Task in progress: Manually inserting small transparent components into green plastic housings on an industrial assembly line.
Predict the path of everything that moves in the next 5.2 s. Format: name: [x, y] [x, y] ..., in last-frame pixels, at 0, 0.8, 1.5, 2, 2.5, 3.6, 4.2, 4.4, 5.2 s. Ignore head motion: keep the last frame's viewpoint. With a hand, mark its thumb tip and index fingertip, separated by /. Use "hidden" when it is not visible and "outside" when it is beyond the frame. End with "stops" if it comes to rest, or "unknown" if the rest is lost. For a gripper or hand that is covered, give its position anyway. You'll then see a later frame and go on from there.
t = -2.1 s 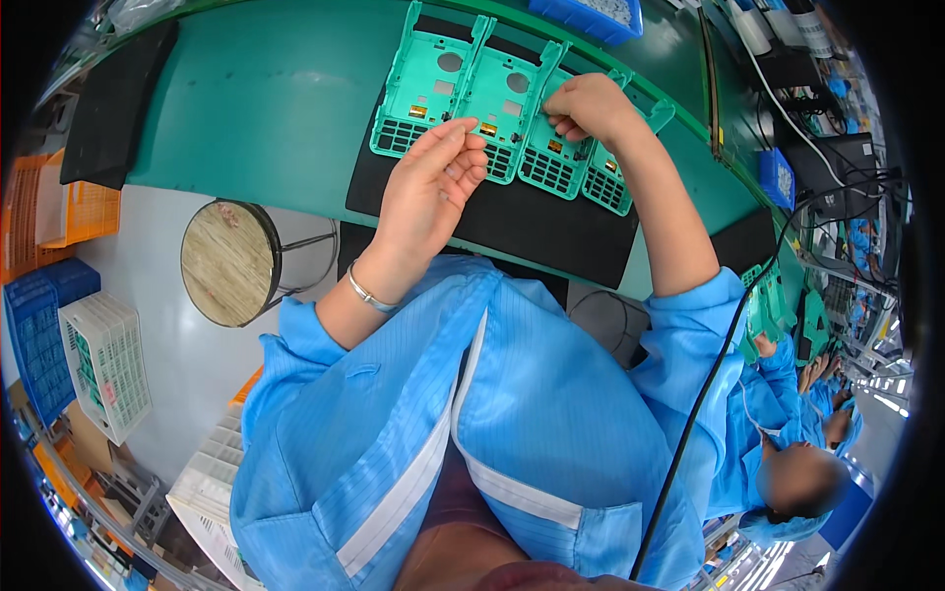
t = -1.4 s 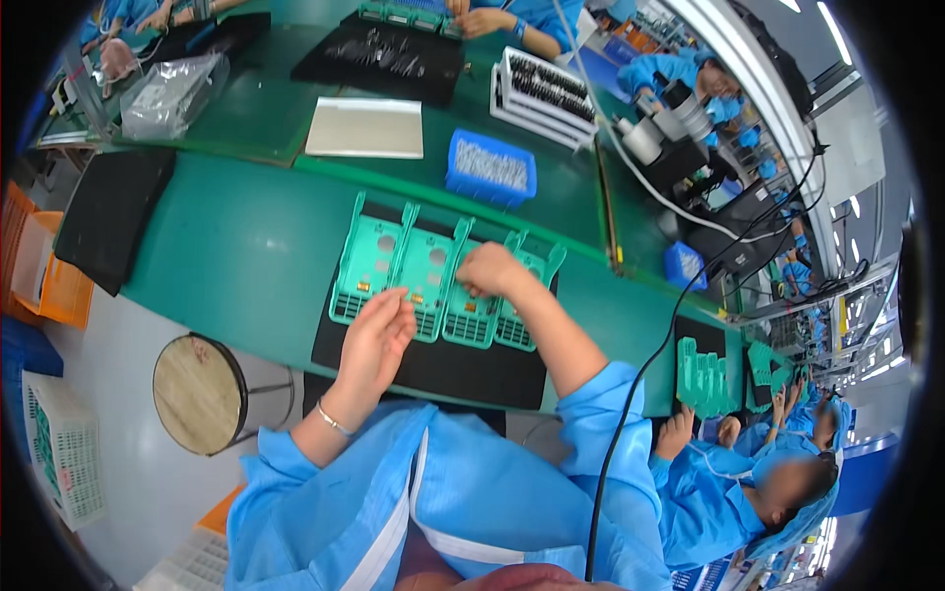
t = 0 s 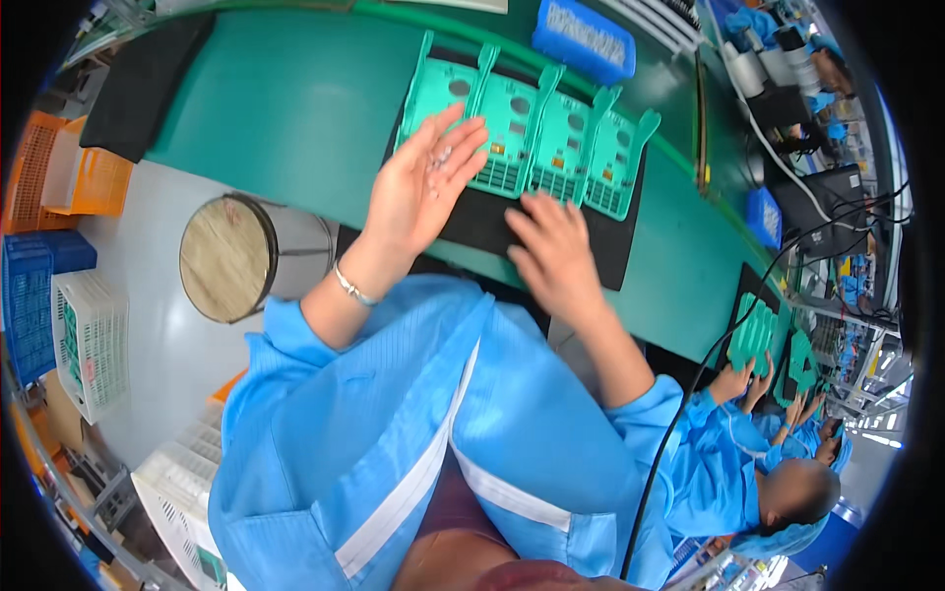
handful of small transparent components: [440, 158] [457, 179] [388, 171] [379, 162] [388, 162] [369, 157] [367, 158] [355, 159] hidden
left hand: [424, 127]/[458, 116] [445, 143]/[476, 133] [386, 140]/[405, 124] [371, 131]/[393, 115] [371, 129]/[401, 111] [354, 126]/[381, 113] [358, 128]/[380, 115] [345, 129]/[366, 115] [624, 8]/[623, 7]
right hand: [517, 251]/[513, 214] [487, 161]/[487, 159] [489, 122]/[501, 128] [499, 144]/[485, 125] [437, 158]/[437, 148] [429, 117]/[438, 122] [425, 104]/[434, 113] [423, 113]/[429, 104] [409, 147]/[401, 132]

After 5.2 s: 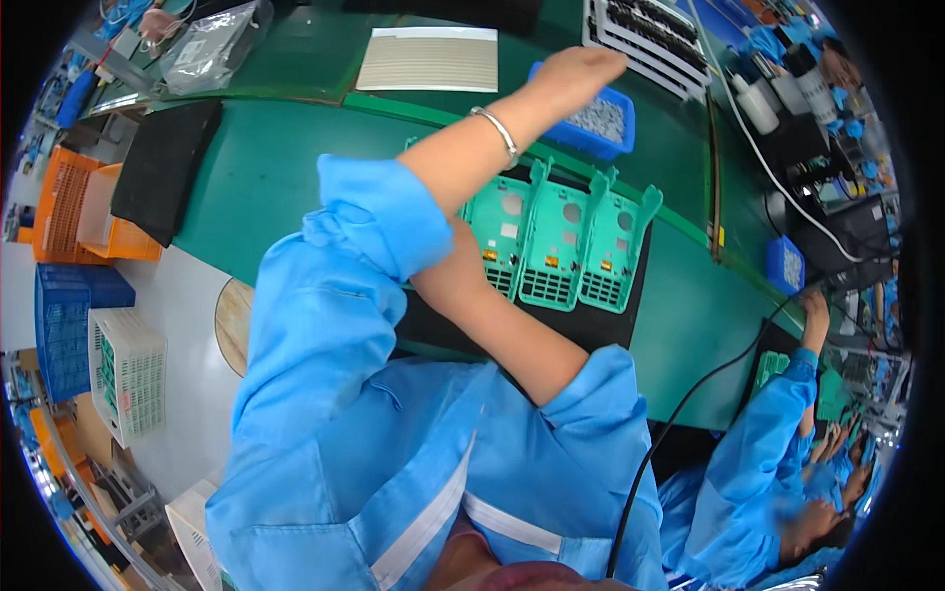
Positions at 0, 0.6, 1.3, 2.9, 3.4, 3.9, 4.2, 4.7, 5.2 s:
black work mat: hidden hidden hidden [830, 432] [830, 432] [830, 432] [830, 432] [830, 432] [718, 250]
wide sheet of gray adhesive strips: [430, 61] [433, 68] [444, 85] [576, 350] stops
left hand: [626, 67]/[628, 61] [395, 33]/[376, 15] [405, 44]/[395, 38] [564, 280]/[578, 259] [560, 278]/[571, 260] [557, 282]/[569, 269] [554, 281]/[568, 266] [596, 271]/[600, 226] [649, 287]/[665, 242]
right hand: [412, 245]/[403, 229] [559, 278]/[551, 245] [637, 300]/[644, 282] [568, 303]/[573, 303] [617, 268]/[617, 265] [632, 236]/[635, 233] [629, 234]/[633, 231] [661, 283]/[659, 256] [779, 383]/[767, 345]

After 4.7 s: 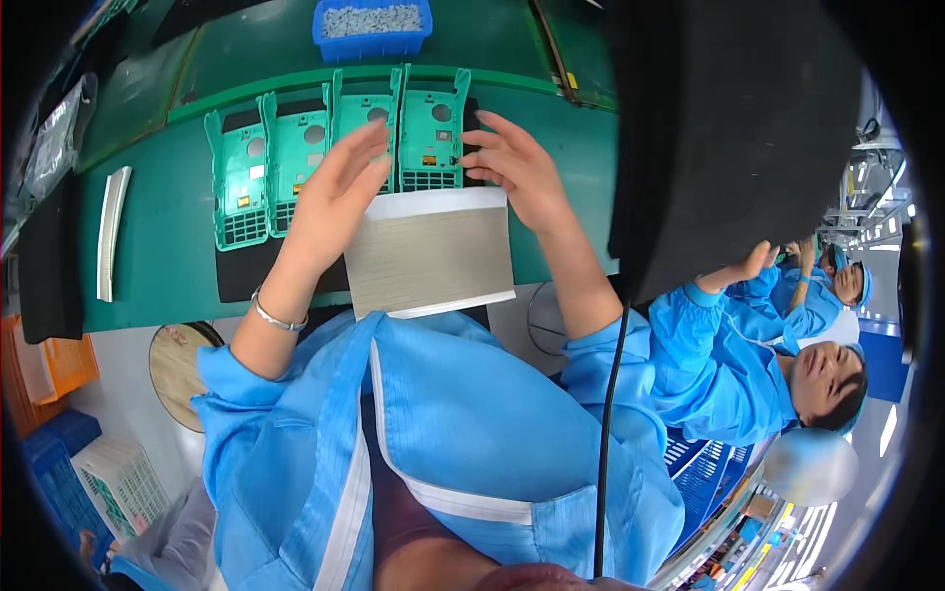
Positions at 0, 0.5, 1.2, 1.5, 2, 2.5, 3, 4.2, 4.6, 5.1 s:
black work mat: [731, 140] [470, 43] [58, 287] stops
wide sheet of gray adhesive strips: [430, 253] [430, 253] [430, 253] [433, 264] [436, 270] [428, 268] [427, 266] [421, 275] [395, 264] [393, 264]
left hand: [381, 166]/[379, 125] [344, 130]/[373, 82] unknown
right hand: [485, 152]/[476, 128] [690, 203]/[655, 170] [515, 193]/[514, 172] [447, 218]/[443, 208] [402, 222]/[404, 219] [409, 133]/[416, 127] [407, 137]/[412, 128] [379, 220]/[381, 215] [346, 155]/[355, 147] [345, 156]/[354, 150]

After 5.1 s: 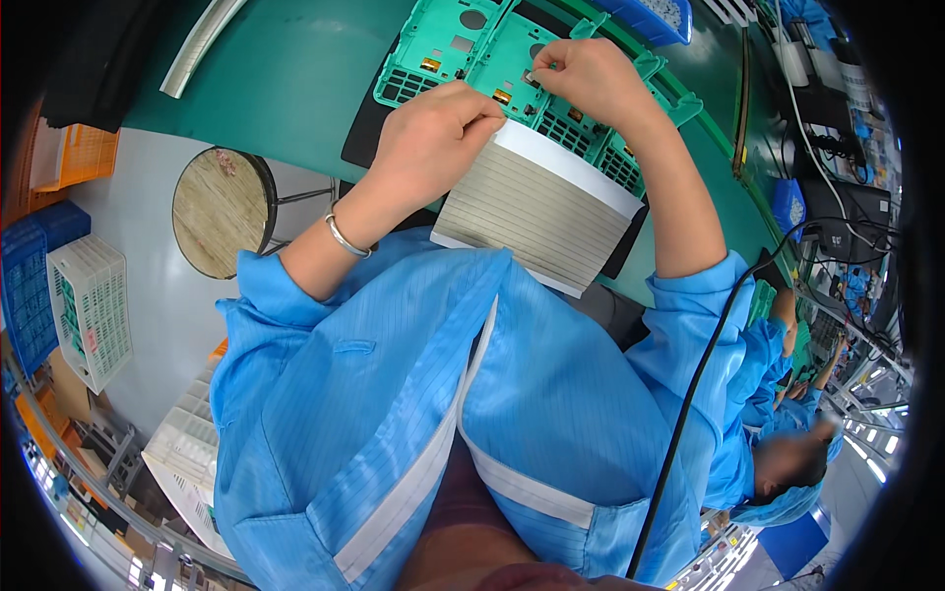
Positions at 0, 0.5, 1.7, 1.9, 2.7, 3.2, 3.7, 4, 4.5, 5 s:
green plastic housing: [439, 47] [439, 47] [439, 47] [439, 47] [439, 47] [439, 47] [572, 124] [588, 129] [597, 129] [597, 129]
green plastic housing: [511, 71] [511, 71] [511, 71] [511, 71] [511, 71] [511, 71] [624, 160] stops
green plastic housing: [571, 118] [571, 118] [571, 118] [571, 118] [571, 118] [571, 118] [668, 181] [674, 189] stops
green plastic housing: [623, 157] [623, 157] [623, 157] [623, 157] [623, 157] [623, 157] [700, 209] [698, 215] [709, 211] [709, 211]
black work mat: [366, 136] [366, 136] [366, 136] [366, 136] [366, 136] [518, 182] [598, 225] stops
wide sheet of gray adhesive strips: [534, 208] [534, 207] [510, 183] [511, 186] [510, 184] outside outside outside stops
narrow sheet of adhesive strips: [199, 41] [199, 41] [199, 41] [199, 41] [199, 41] [199, 41] [199, 41] [199, 41] [199, 41] [157, 25]
left hand: [496, 122]/[492, 117] [492, 119]/[489, 115] [448, 93]/[446, 91] [449, 96]/[449, 91] [445, 96]/[445, 92] outside unknown
right hand: [542, 77]/[548, 76] [545, 76]/[547, 70] [480, 43]/[489, 45] [480, 43]/[488, 42] [521, 42]/[524, 33] [674, 168]/[681, 160] [705, 222]/[705, 211] [698, 222]/[702, 224] [736, 232]/[746, 228] [650, 116]/[660, 97]

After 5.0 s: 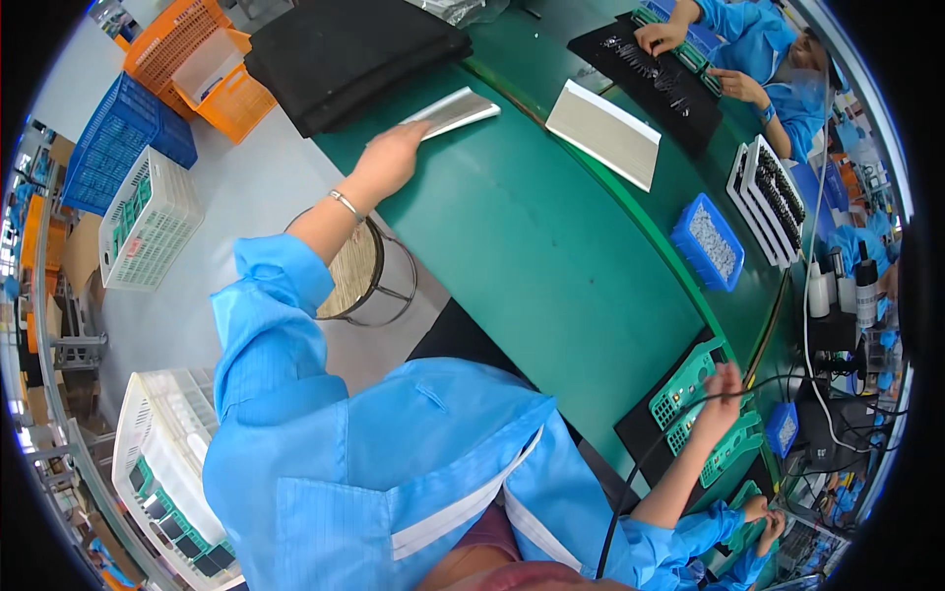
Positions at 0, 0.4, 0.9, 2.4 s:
black work mat: [351, 56] [351, 56] [358, 52] [554, 231]
narrow sheet of adhesive strips: [447, 114] outside [511, 40] hidden
left hand: [411, 145]/[428, 121] [465, 1]/outside [366, 78]/[382, 44] [202, 416]/[190, 395]
right hand: [718, 377]/[730, 363] [613, 370]/[613, 360] [610, 365]/[608, 356] [487, 287]/[480, 250]

